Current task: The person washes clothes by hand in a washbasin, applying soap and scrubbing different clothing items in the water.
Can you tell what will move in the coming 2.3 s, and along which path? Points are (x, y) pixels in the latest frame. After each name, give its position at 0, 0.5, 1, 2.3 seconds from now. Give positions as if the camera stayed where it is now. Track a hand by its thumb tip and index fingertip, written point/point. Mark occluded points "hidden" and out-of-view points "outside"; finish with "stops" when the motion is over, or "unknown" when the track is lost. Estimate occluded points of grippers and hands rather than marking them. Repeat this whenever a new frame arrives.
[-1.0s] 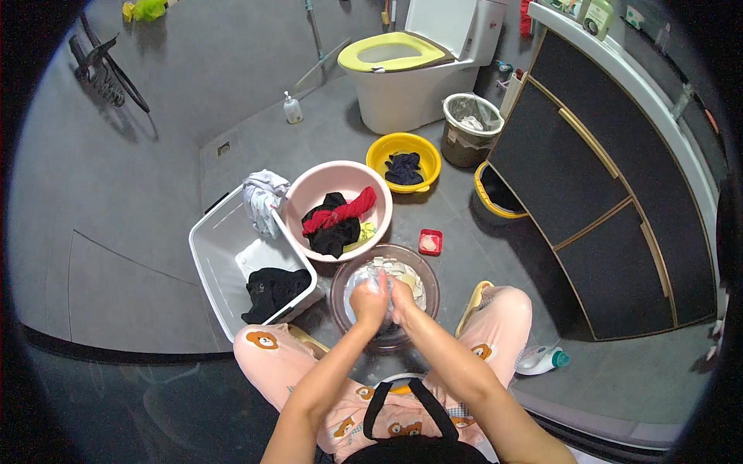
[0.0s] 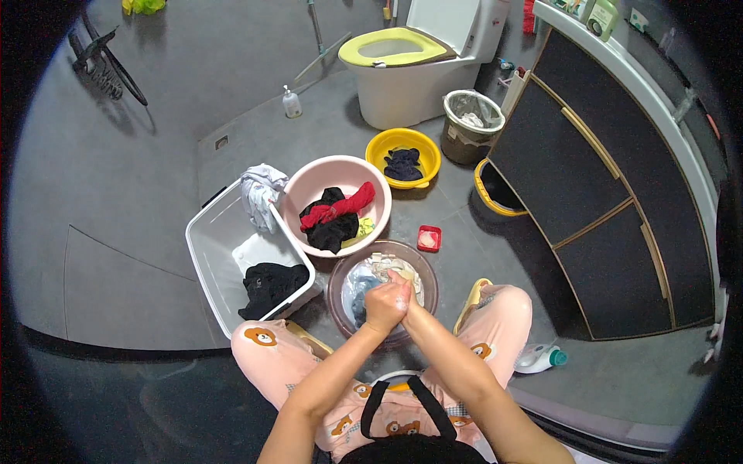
light blue garment: (366, 295) (376, 283) (371, 287) (382, 296)
left hand: (405, 278)/(397, 291) (374, 260)/(376, 263) (350, 277)/(348, 262) (381, 301)/(371, 298)
right hand: (398, 274)/(385, 278) (404, 253)/(388, 256) (390, 261)/(379, 266) (394, 261)/(382, 277)

